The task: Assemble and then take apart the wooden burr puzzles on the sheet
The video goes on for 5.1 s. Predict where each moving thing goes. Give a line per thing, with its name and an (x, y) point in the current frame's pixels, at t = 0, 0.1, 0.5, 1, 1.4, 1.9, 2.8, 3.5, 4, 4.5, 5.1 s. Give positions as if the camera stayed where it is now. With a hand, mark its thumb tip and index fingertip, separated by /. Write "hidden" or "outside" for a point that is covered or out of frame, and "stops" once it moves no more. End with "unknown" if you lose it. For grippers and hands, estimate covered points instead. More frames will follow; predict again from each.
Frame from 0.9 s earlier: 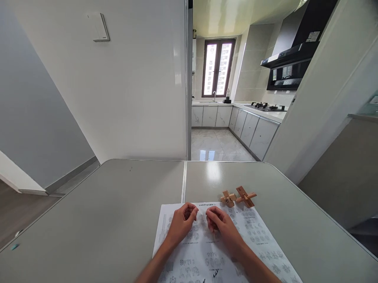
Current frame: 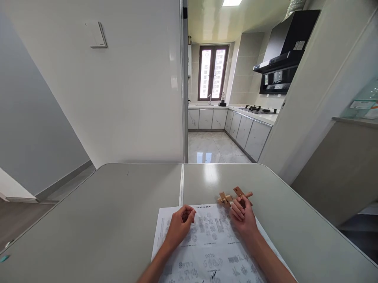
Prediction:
flat wooden puzzle slat with oval slot: (243, 196) (244, 195) (241, 192) (214, 202) (205, 213) (201, 219) (195, 214) (199, 215) (198, 217) (200, 220) (194, 226)
left hand: (196, 210)/(195, 217) (196, 210)/(195, 217) (196, 210)/(196, 218) (197, 210)/(196, 216) (199, 221)/(197, 203) (204, 241)/(206, 209) (200, 228)/(200, 206) (205, 229)/(201, 204) (204, 232)/(203, 208) (207, 244)/(203, 209) (188, 217)/(186, 197)
right hand: (242, 194)/(241, 203) (242, 193)/(239, 203) (235, 194)/(230, 207) (210, 209)/(212, 224) (202, 221)/(208, 237) (199, 228)/(208, 247) (200, 226)/(204, 237) (198, 229)/(203, 239) (200, 227)/(205, 240) (198, 234)/(205, 244) (196, 239)/(206, 247)

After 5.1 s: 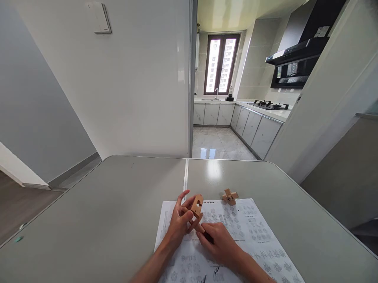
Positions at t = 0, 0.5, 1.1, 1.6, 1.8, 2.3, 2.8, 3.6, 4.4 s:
flat wooden puzzle slat with oval slot: (197, 221) (201, 212) (207, 204) (208, 203) (208, 204) (202, 213) (200, 214) (218, 215) (213, 226)
flat notched wooden puzzle slat: (197, 205) (179, 194) (180, 203) (180, 205) (181, 205) (174, 206) stops
flat notched wooden puzzle slat marked 3: hidden (196, 207) (202, 199) (203, 199) (203, 200) (208, 213) (205, 215) (203, 218) (203, 225)
left hand: (191, 211)/(189, 191) (185, 197)/(169, 188) (183, 205)/(177, 197) (180, 205)/(178, 199) (180, 207)/(177, 197) (194, 211)/(202, 199) (195, 213)/(202, 199) (196, 216)/(205, 211) (205, 231)/(201, 227)
right hand: (199, 233)/(209, 242) (205, 216)/(212, 232) (212, 208)/(213, 224) (213, 207)/(215, 223) (212, 207)/(214, 224) (208, 214)/(213, 233) (208, 214)/(199, 209) (218, 207)/(209, 207) (211, 217)/(205, 217)

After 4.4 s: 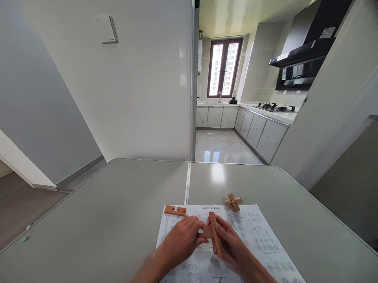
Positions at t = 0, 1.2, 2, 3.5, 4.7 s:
flat wooden puzzle slat with oval slot: (215, 233) (215, 230) (201, 236) (171, 229) (166, 228)
flat notched wooden puzzle slat marked 3: (205, 231) (177, 225) (179, 221) (169, 219) (169, 219)
left hand: (207, 238)/(203, 234) (175, 221)/(176, 223) (184, 227)/(184, 233) (166, 226)/(160, 233) (162, 217)/(158, 223)
right hand: (213, 223)/(208, 223) (214, 219)/(209, 221) (197, 236)/(197, 243) (200, 232)/(200, 239) (223, 208)/(222, 207)

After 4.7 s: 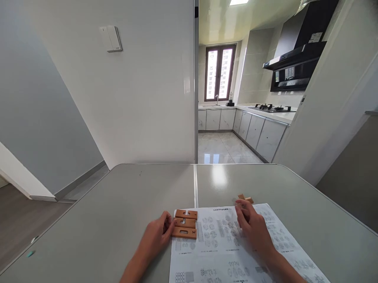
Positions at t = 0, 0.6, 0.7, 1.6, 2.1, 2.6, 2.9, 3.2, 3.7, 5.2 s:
light notched wooden puzzle block: (245, 202) (245, 202) (245, 202) (216, 222) (215, 219) (215, 223) (215, 224) (213, 222) (215, 226) (208, 220)
notched wooden puzzle block: hidden hidden hidden hidden hidden hidden hidden hidden (216, 232) (218, 239)
left hand: (175, 221)/(170, 227) (175, 221)/(171, 227) (175, 221)/(171, 227) (222, 242)/(215, 210) (219, 236)/(212, 210) (222, 239)/(214, 216) (221, 238)/(213, 217) (216, 228)/(213, 223) (226, 240)/(219, 227) (210, 216)/(210, 213)
right hand: (236, 208)/(234, 207) (237, 205)/(236, 204) (237, 205)/(236, 204) (228, 221)/(225, 230) (228, 218)/(222, 218) (224, 219)/(226, 228) (223, 222)/(226, 230) (220, 232)/(221, 232) (216, 238)/(215, 225) (224, 219)/(219, 227)

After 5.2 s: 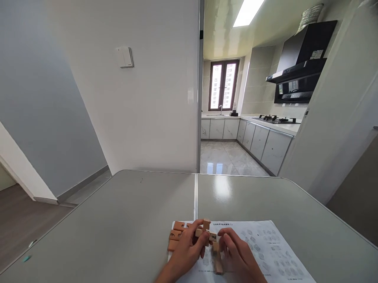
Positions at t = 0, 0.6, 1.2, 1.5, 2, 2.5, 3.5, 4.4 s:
light notched wooden puzzle block: (208, 235) (212, 239) (224, 222) (229, 238) (228, 255) (226, 255) (219, 255) (212, 279)
notched wooden puzzle block: (217, 259) (217, 259) (217, 259) (217, 259) (217, 259) (218, 253) (209, 266) outside
notched wooden puzzle block: (206, 229) (211, 234) (213, 236) (208, 237) (209, 249) (211, 253) (202, 267) outside
left hand: (210, 231)/(210, 227) (213, 241)/(214, 235) (215, 241)/(217, 241) (212, 242)/(210, 223) (213, 251)/(215, 239) (220, 261)/(215, 237) outside/(215, 250) outside/(206, 260)
right hand: (225, 235)/(219, 243) (216, 246)/(212, 247) (233, 224)/(228, 229) (233, 223)/(229, 232) (224, 237)/(225, 245) (221, 241)/(223, 247) (224, 234)/(221, 240) (213, 268)/(206, 263)

